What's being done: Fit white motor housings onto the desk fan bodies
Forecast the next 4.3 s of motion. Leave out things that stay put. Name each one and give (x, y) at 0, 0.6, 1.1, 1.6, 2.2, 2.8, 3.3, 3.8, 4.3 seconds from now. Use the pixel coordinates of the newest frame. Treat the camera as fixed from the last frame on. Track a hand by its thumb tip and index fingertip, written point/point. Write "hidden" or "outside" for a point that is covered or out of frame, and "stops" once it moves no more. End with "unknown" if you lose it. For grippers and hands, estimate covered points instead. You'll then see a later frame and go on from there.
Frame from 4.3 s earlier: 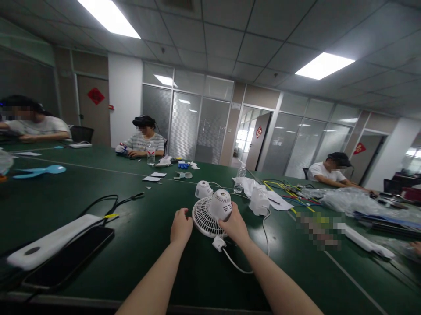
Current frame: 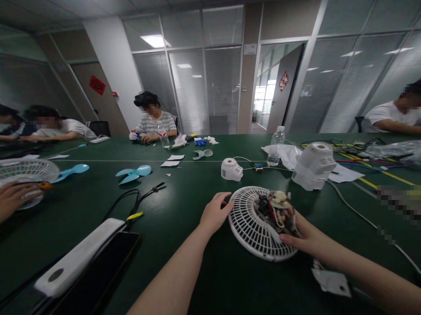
white fan body with round grille, motor and cord: (265, 221) (235, 207) (236, 207) (237, 207) (238, 208) (239, 212) stops
white vented motor housing with grey label: (232, 170) (232, 170) (229, 169) (246, 164) (249, 173) (245, 179) (238, 184) (239, 188) (239, 190)
left hand: (231, 201)/(232, 193) (214, 191)/(212, 185) (215, 191)/(213, 185) (216, 191)/(214, 185) (216, 190)/(215, 183) (237, 206)/(231, 182) (236, 203)/(228, 182) (232, 199)/(224, 180) (231, 198)/(225, 181)

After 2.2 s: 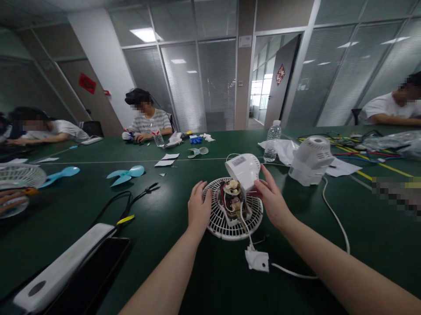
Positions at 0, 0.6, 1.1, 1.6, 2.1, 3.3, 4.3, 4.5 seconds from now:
white vented motor housing with grey label: (244, 171) (240, 178) (233, 183) (235, 187) stops
left hand: (209, 190)/(208, 182) (231, 206)/(224, 181) (229, 203)/(221, 181) (225, 199)/(217, 179) (224, 198)/(218, 180) (228, 202)/(217, 181) stops
right hand: (256, 179)/(261, 164) (249, 194)/(261, 169) (242, 202)/(250, 178) (242, 201)/(250, 181) (236, 210)/(246, 174) (242, 208)/(248, 177) (234, 215)/(246, 178) (236, 214)/(245, 180)

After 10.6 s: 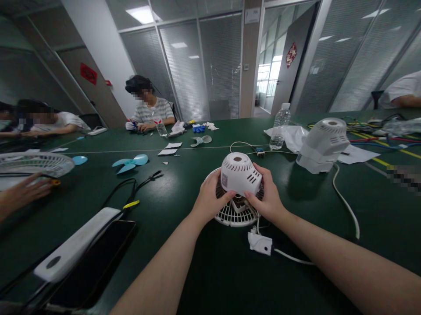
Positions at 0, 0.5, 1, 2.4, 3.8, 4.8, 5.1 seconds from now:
left hand: (233, 191)/(224, 169) (235, 193)/(225, 169) (234, 194)/(225, 169) (230, 190)/(223, 168) (230, 190)/(223, 166) (237, 199)/(225, 168) (241, 211)/(224, 167)
right hand: (245, 192)/(254, 163) (246, 193)/(255, 166) (243, 191)/(255, 166) (257, 186)/(257, 167) (248, 195)/(254, 164) stops

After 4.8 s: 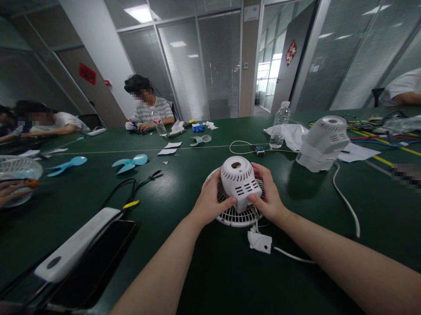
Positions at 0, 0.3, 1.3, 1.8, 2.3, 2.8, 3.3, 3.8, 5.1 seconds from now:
left hand: (237, 198)/(225, 167) (240, 210)/(224, 166) (241, 212)/(226, 167) (240, 207)/(224, 166) (239, 203)/(222, 165) (233, 193)/(218, 166) (233, 193)/(216, 166) (232, 190)/(219, 171) (228, 189)/(218, 173)
right hand: (248, 196)/(252, 164) (247, 195)/(252, 163) (248, 197)/(253, 163) (247, 195)/(251, 162) (253, 190)/(252, 165) (253, 180)/(245, 162) (245, 195)/(244, 161) (247, 192)/(246, 160) (246, 197)/(247, 160)

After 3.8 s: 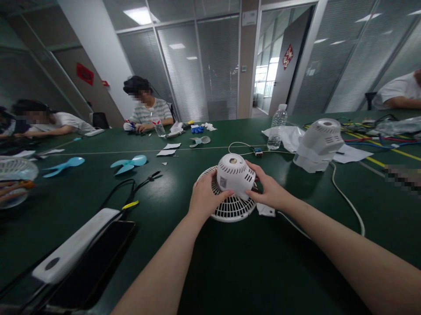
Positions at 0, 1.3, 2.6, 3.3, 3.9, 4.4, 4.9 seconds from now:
left hand: (231, 190)/(219, 172) (227, 189)/(218, 174) (227, 189)/(219, 173) (225, 188)/(218, 172) (218, 185)/(217, 173) stops
right hand: (246, 192)/(245, 160) (245, 196)/(246, 160) (245, 196)/(246, 159) (245, 196)/(245, 159) (246, 191)/(244, 163) (248, 188)/(244, 165) (246, 191)/(240, 169)

